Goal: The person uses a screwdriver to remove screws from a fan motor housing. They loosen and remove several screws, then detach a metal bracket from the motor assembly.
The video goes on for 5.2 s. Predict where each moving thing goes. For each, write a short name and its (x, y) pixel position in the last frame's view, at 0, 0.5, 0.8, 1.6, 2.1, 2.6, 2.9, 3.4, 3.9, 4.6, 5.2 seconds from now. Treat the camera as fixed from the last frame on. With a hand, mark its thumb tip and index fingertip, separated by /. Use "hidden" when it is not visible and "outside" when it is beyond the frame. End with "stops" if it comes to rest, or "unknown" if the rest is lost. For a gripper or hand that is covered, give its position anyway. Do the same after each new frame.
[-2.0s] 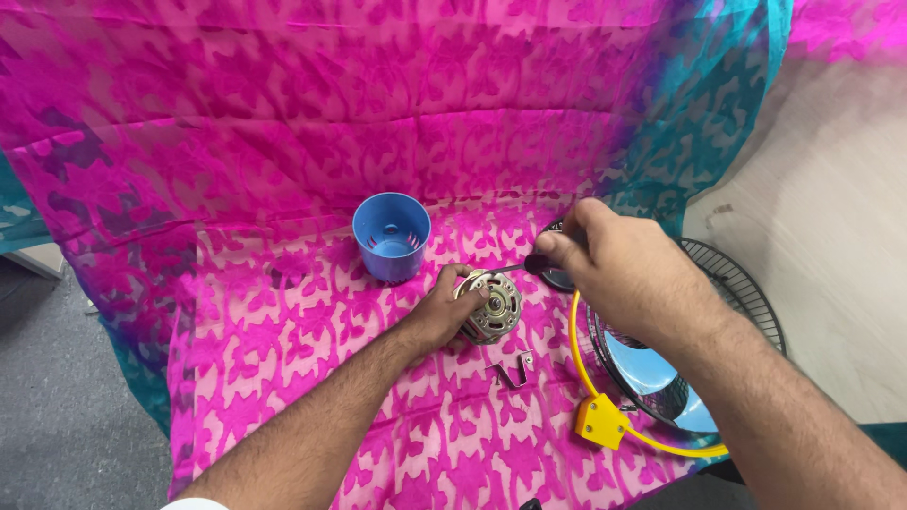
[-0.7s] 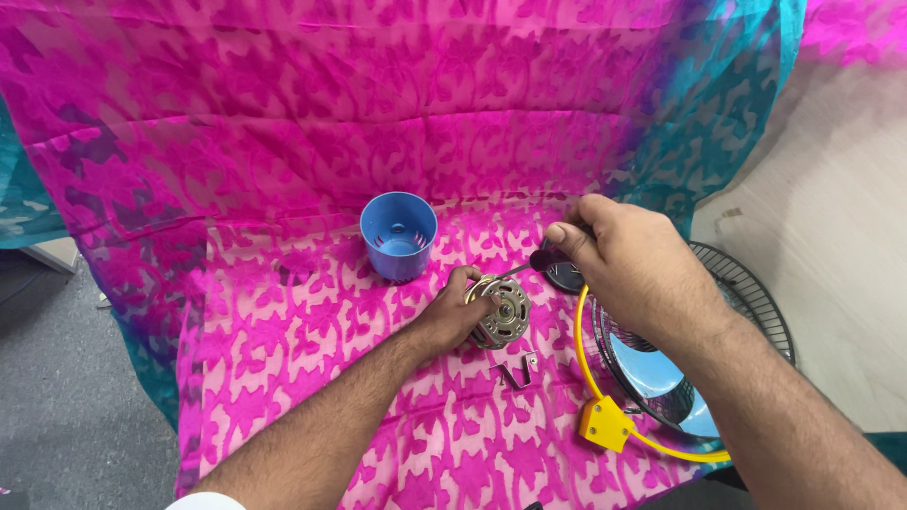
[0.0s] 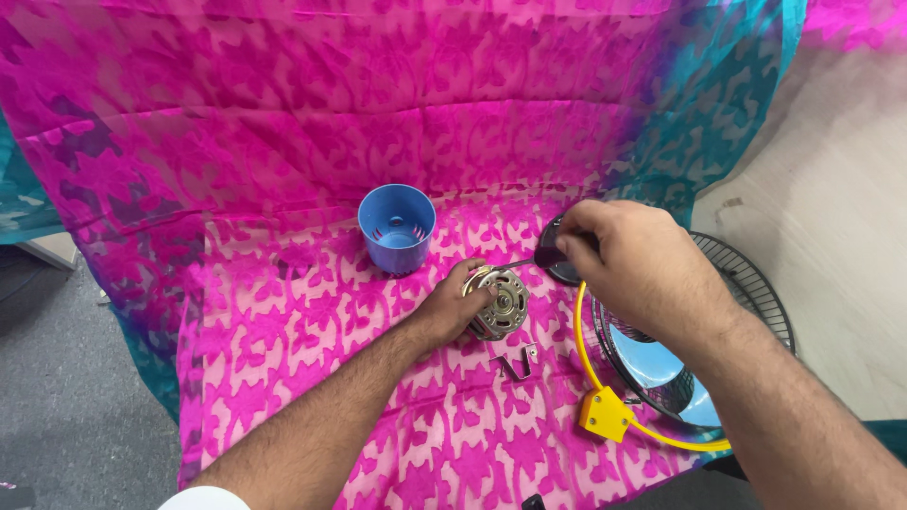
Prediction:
round metal fan motor: (499, 302) (500, 316) (500, 317) (504, 318) (510, 327) (509, 323) (500, 305) (470, 277) (464, 276) (487, 289) (486, 295)
black-handled screwdriver: (547, 256) (543, 256) (597, 267) (543, 277) (579, 285) (579, 285) (579, 285) (579, 285) (579, 285) (548, 300) (536, 282)
small metal screw: hidden hidden hidden hidden hidden hidden (547, 273) (575, 337) hidden hidden hidden
left hand: (493, 289)/(480, 262) (500, 309)/(495, 279) (502, 309)/(479, 276) (504, 312)/(486, 278) (513, 329)/(495, 286) (510, 326)/(487, 289) (498, 297)/(475, 276) (459, 271)/(438, 269) (456, 275)/(435, 275) (485, 285)/(460, 266) (478, 292)/(462, 268)
right hand: (564, 242)/(571, 231) (578, 252)/(591, 233) (615, 274)/(622, 257) (530, 328)/(527, 302) (517, 289)/(528, 290) (533, 309)/(540, 314) (550, 274)/(542, 268) (592, 337)/(583, 329) (540, 447)/(534, 439) (537, 328)/(550, 300) (550, 297)/(559, 277)

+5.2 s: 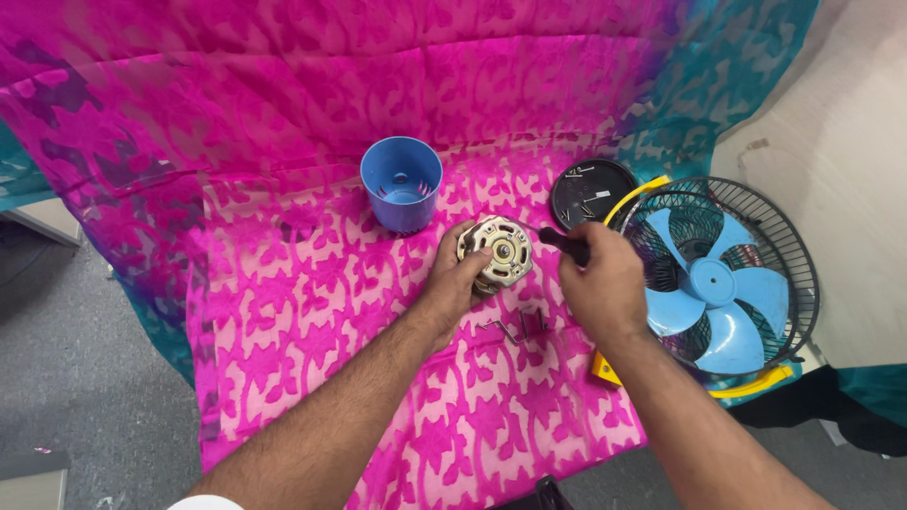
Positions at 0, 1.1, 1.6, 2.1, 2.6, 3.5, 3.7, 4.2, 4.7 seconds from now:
black-handled screwdriver: (553, 238) hidden hidden (610, 266) hidden hidden hidden hidden hidden
right hand: (565, 254)/(575, 233) (589, 310)/(616, 284) (585, 313)/(609, 287) (589, 283)/(626, 271) (574, 283)/(596, 243) (565, 258)/(592, 242) (569, 254)/(590, 242) (557, 271)/(557, 226) (562, 258)/(572, 246)

